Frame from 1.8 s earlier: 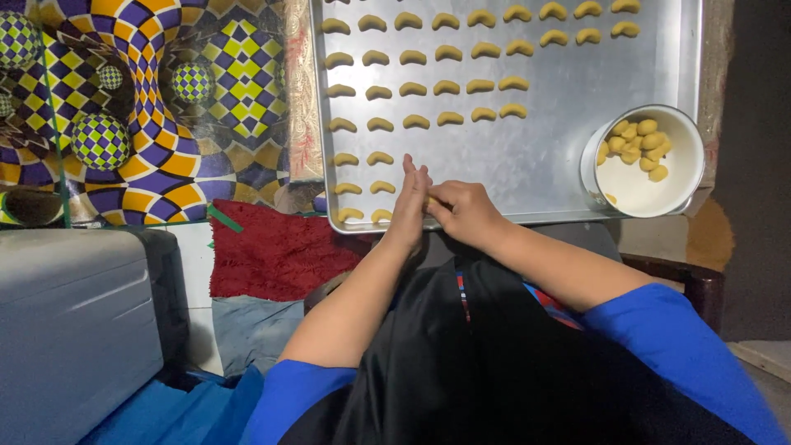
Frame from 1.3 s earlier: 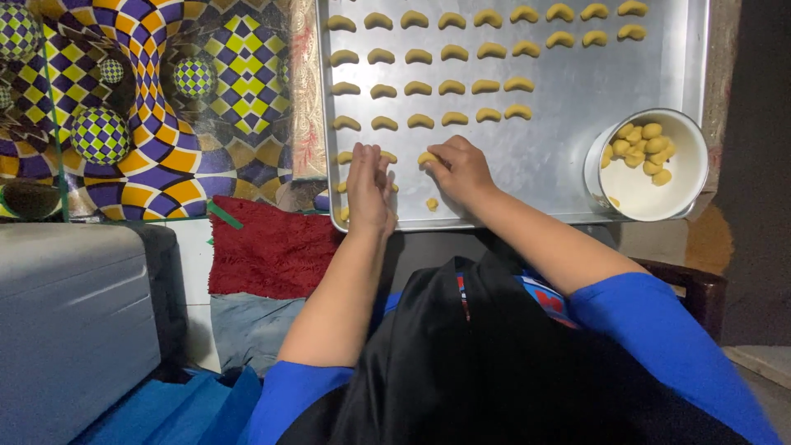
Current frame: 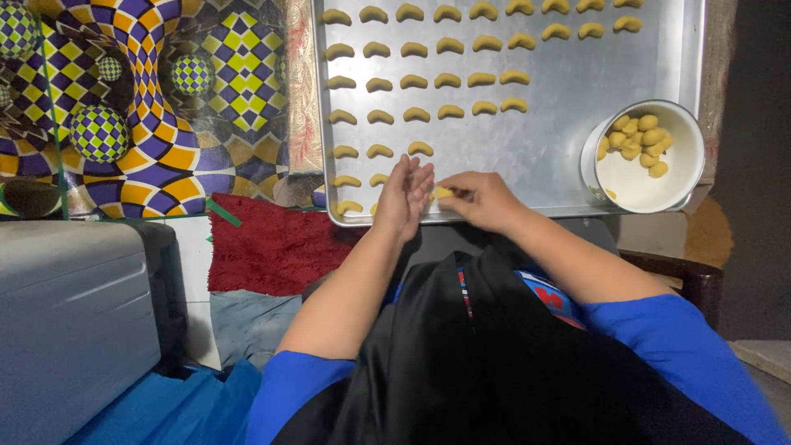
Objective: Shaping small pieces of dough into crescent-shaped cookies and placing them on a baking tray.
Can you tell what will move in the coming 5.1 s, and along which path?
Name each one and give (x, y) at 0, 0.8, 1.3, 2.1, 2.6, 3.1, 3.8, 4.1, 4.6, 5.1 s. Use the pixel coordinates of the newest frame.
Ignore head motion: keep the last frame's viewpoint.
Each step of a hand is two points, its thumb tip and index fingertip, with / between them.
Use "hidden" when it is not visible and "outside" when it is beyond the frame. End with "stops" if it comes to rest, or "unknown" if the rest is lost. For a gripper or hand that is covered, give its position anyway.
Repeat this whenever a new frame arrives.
yellow dough piece: (441, 193) hidden hidden hidden hidden hidden hidden (419, 203) hidden hidden
left hand: (404, 156)/(419, 159) (379, 156)/(447, 152) (374, 212)/(394, 156) (359, 157)/(423, 144) (361, 149)/(432, 140) (351, 156)/(431, 142) (372, 162)/(431, 141) (357, 158)/(426, 141) (353, 160)/(432, 138) (365, 163)/(440, 149)
right hand: (440, 203)/(438, 184) (397, 209)/(403, 136) (395, 225)/(405, 151) (378, 238)/(385, 163) (381, 243)/(387, 160) (380, 241)/(376, 163) (402, 188)/(421, 119) (393, 210)/(412, 140) (397, 183)/(428, 119) (402, 192)/(427, 117)

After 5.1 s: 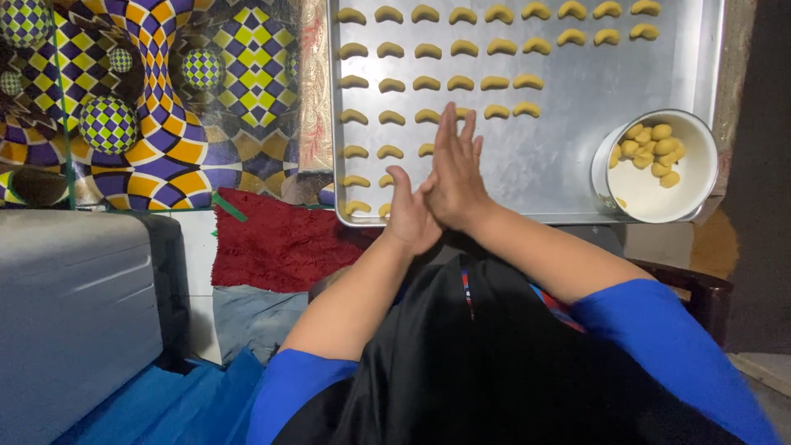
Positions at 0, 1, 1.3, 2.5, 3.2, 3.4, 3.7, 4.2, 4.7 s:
left hand: (378, 164)/(453, 151) (366, 160)/(443, 140) (359, 158)/(435, 136) (368, 167)/(427, 135) (371, 167)/(426, 137) (369, 163)/(430, 134) (371, 159)/(438, 131) (354, 170)/(411, 143) (413, 154)/(398, 133)
right hand: (414, 193)/(441, 119) (396, 207)/(417, 133) (411, 204)/(423, 135) (405, 234)/(421, 150) (415, 207)/(436, 129) (405, 208)/(429, 136) (401, 222)/(420, 148) (428, 197)/(436, 156) (427, 203)/(425, 190)

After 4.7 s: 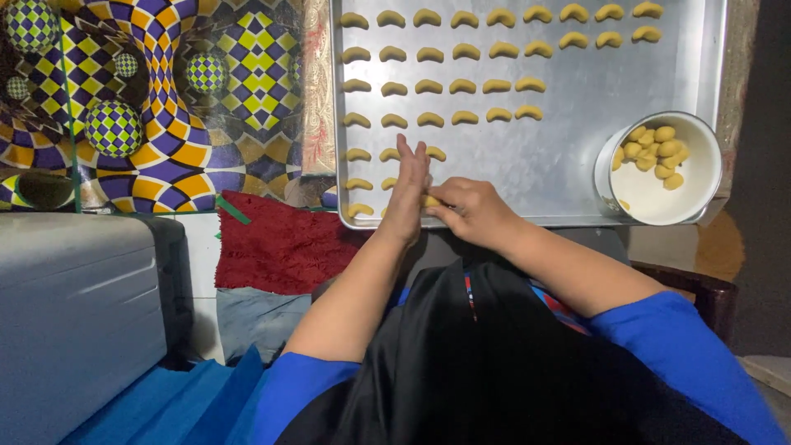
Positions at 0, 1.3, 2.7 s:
yellow dough piece: (433, 201) (428, 183) (432, 184)
left hand: (415, 156)/(400, 134) (343, 135)/(354, 128) (334, 135)/(347, 128)
right hand: (429, 204)/(426, 192) (426, 186)/(431, 177) (456, 204)/(462, 182)

